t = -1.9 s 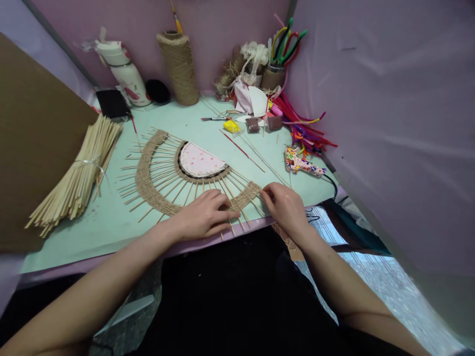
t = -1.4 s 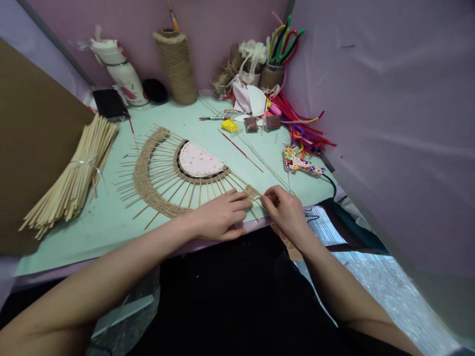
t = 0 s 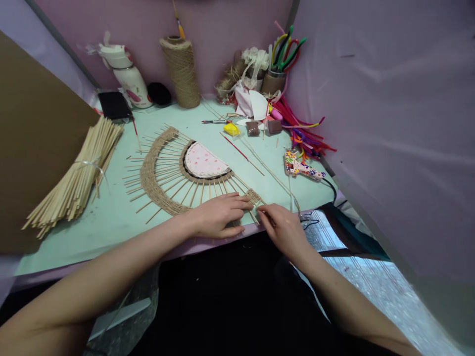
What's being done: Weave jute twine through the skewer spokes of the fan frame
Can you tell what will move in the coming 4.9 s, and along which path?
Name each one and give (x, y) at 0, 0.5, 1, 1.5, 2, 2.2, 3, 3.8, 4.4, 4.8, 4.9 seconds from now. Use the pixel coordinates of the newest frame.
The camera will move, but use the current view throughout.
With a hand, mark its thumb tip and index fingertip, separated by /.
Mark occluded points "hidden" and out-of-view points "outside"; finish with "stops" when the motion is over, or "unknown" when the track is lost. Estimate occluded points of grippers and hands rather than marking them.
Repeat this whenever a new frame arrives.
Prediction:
strand of jute twine: (257, 209) (263, 209) (261, 222) (246, 212) (249, 217) (260, 209) (256, 200) (245, 236) (241, 240) (223, 233) (222, 232)
left hand: (244, 229)/(243, 226) (251, 218)/(264, 209) (247, 214)/(262, 208) (246, 213)/(261, 206) (250, 212)/(250, 214) (250, 210)/(251, 212) (247, 210)/(248, 213) (235, 215)/(248, 216) (235, 214)/(248, 217) (231, 211)/(235, 201) (226, 213)/(221, 209)
right hand: (261, 213)/(255, 213) (269, 215)/(263, 212) (268, 228)/(260, 225) (249, 219)/(241, 214) (253, 227)/(246, 217) (264, 219)/(259, 211) (258, 205)/(255, 199) (251, 240)/(247, 239) (246, 246)/(241, 245) (228, 240)/(223, 237) (226, 244)/(219, 233)

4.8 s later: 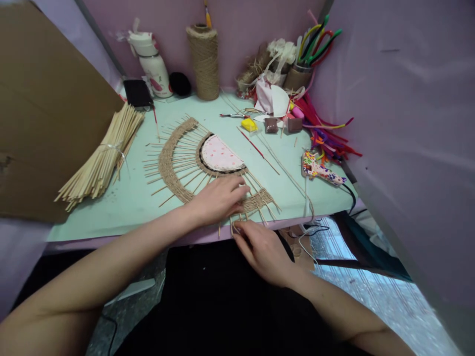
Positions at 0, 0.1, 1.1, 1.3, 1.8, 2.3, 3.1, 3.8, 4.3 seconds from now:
strand of jute twine: (233, 226) (232, 225) (232, 236) (232, 241) (229, 255) (217, 236) (237, 240) (245, 237) (241, 234)
left hand: (243, 206)/(248, 197) (238, 207)/(233, 203) (231, 230)/(231, 226) (223, 236)/(231, 226) (216, 235)/(235, 226) (215, 229)/(231, 223) (221, 213)/(226, 214) (231, 203)/(236, 205) (227, 209)/(231, 211)
right hand: (238, 235)/(233, 230) (235, 238)/(229, 226) (238, 247)/(230, 235) (240, 257)/(231, 244) (231, 270)/(216, 245) (222, 268)/(211, 223) (251, 211)/(245, 201) (262, 191)/(261, 179) (264, 191)/(262, 180)

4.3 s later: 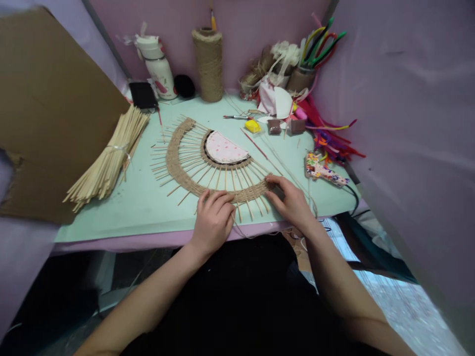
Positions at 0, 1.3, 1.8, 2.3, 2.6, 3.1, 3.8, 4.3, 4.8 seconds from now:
colorful patterned hot glue gun: (322, 170) (352, 169) (455, 152) (293, 201) (266, 209) (261, 207) (256, 208) stops
right hand: (268, 192)/(265, 182) (345, 186)/(359, 169) (424, 171)/outside (289, 213)/(288, 222) (264, 218)/(278, 244) (259, 217)/(276, 243) (255, 216)/(274, 241) stops

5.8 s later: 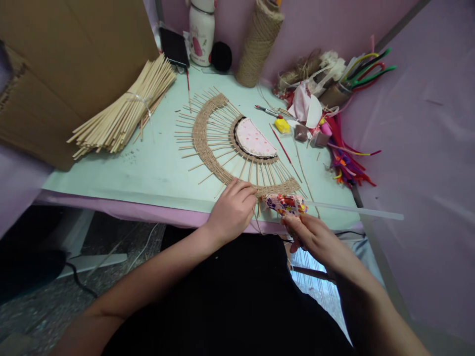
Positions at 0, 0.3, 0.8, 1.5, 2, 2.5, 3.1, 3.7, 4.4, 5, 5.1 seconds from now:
semicircular skewer fan frame with jute band: (243, 158) (243, 158) (244, 158) (250, 157) (253, 157) (252, 157) (254, 155) stops
colorful patterned hot glue gun: (286, 206) (286, 206) (317, 199) (338, 196) (352, 202) stops
strand of jute twine: (259, 230) (259, 231) (260, 229) (264, 227) (262, 223) (261, 222) (257, 204) (258, 196) (253, 199) (248, 201) (247, 202)
left hand: (253, 204)/(256, 205) (254, 204)/(257, 205) (253, 202)/(257, 205) (249, 195)/(254, 202) (250, 195)/(254, 200) (249, 195)/(254, 200) (247, 199)/(254, 198) (245, 202)/(254, 202) (238, 206)/(241, 206) (248, 200)/(236, 199) (244, 201)/(233, 198)
right hand: (283, 213)/(290, 237) (283, 213)/(292, 236) (312, 207)/(310, 230) (335, 200)/(354, 192) (272, 217)/(274, 200) (268, 206)/(264, 188) (267, 207)/(266, 187) (266, 204)/(267, 185) (266, 206)/(267, 185) (269, 202)/(269, 184) (269, 203)/(269, 184)

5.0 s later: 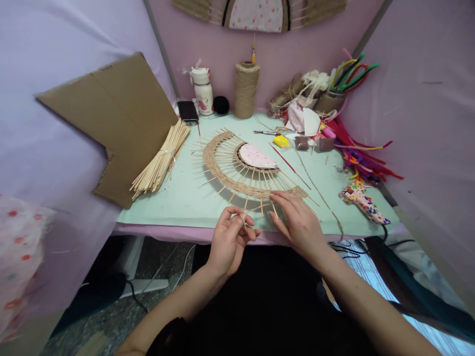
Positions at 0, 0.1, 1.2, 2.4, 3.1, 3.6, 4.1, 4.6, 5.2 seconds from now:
semicircular skewer fan frame with jute band: (251, 172) (250, 172) (251, 172) (253, 172) (254, 171) (258, 170) (261, 162) (272, 128) (270, 113)
strand of jute twine: (249, 213) (248, 214) (244, 214) (245, 212) (237, 235) (243, 232) (252, 226) (283, 208) (282, 200)
left hand: (247, 212)/(240, 213) (245, 213)/(237, 212) (235, 223)/(228, 221) (236, 214)/(226, 214) (227, 209)/(221, 212) (234, 190)/(234, 190) (252, 177)/(249, 177) (284, 108)/(277, 116) (262, 70)/(269, 63)
right hand: (272, 212)/(268, 196) (273, 213)/(269, 196) (274, 216)/(271, 199) (277, 217)/(274, 201) (282, 214)/(279, 197) (283, 218)/(279, 202) (300, 207)/(293, 192) (356, 117)/(331, 130) (351, 89)/(328, 110)

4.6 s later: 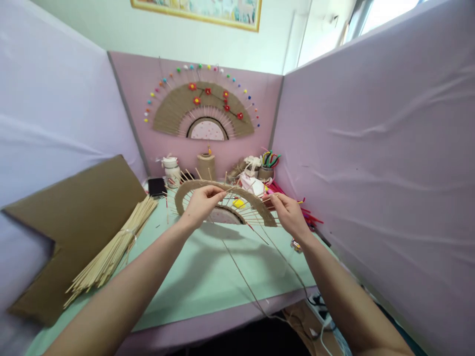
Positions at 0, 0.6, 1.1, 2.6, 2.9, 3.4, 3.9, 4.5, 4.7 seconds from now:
semicircular skewer fan frame with jute band: (223, 205) (219, 196) (217, 194) (215, 198) stops
strand of jute twine: (241, 274) (238, 266) (239, 262) (236, 265) (238, 264) (237, 263) (238, 263) stops
left hand: (227, 192)/(225, 196) (209, 174)/(213, 170) (203, 162)/(205, 163) (206, 177)/(208, 180) (210, 177)/(211, 181) (210, 177)/(210, 176) (202, 180)/(196, 156) (213, 180)/(222, 158) (216, 180)/(224, 159)
right hand: (269, 195)/(262, 201) (261, 180)/(256, 189) (259, 180)/(255, 188) (259, 192)/(255, 196) (258, 186)/(260, 177) (225, 187)/(223, 177) (228, 185)/(227, 179) (225, 183)/(224, 179) (223, 184)/(221, 185)

